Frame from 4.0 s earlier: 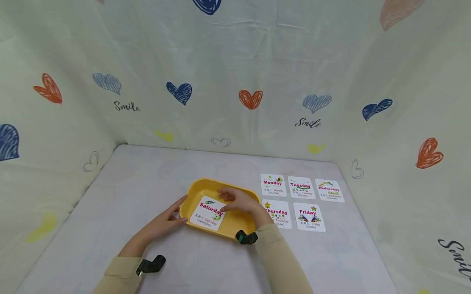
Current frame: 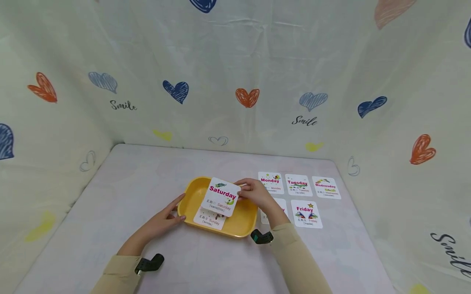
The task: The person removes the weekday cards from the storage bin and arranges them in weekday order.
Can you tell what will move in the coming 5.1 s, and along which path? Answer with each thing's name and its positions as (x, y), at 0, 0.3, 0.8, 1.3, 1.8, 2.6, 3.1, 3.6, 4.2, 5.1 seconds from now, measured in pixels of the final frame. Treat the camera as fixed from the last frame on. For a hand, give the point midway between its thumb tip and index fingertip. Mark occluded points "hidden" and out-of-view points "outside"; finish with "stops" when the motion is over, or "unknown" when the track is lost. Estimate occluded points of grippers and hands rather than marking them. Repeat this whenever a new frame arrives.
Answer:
Saturday flashcard: (221, 197) (231, 200) (254, 200) (272, 208) (286, 215) (317, 223) (329, 221) (339, 219) stops
right hand: (233, 190) (242, 191) (265, 194) (283, 200) (296, 207) (321, 216) (332, 217) (343, 214) stops

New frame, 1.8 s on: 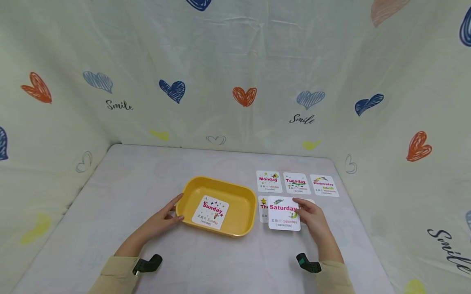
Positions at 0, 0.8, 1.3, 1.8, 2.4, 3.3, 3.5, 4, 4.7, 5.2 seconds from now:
Saturday flashcard: (284, 213) (315, 221) (328, 219) (337, 217) stops
right hand: (294, 206) (319, 214) (331, 215) (341, 212) (343, 211) (343, 210) (343, 211) (343, 210) (338, 205) (311, 199)

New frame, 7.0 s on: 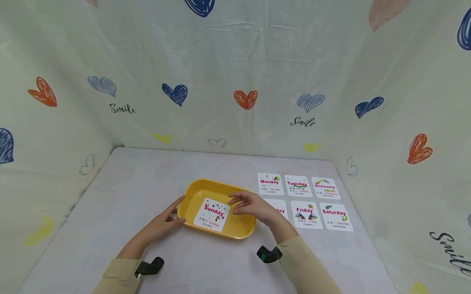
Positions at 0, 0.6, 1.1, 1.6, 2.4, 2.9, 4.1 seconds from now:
right hand: (228, 205) (215, 209) (213, 211) (214, 209) (215, 210) (215, 211) (220, 201)

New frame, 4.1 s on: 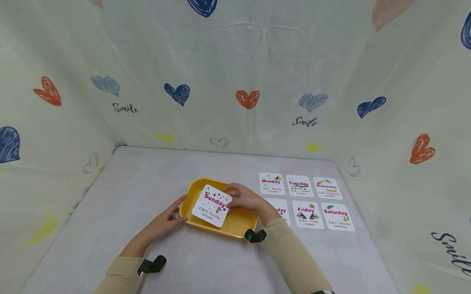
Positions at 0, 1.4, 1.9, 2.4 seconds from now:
Sunday flashcard: (213, 206) (273, 234) (280, 243) hidden
right hand: (222, 201) (280, 224) (287, 233) unknown

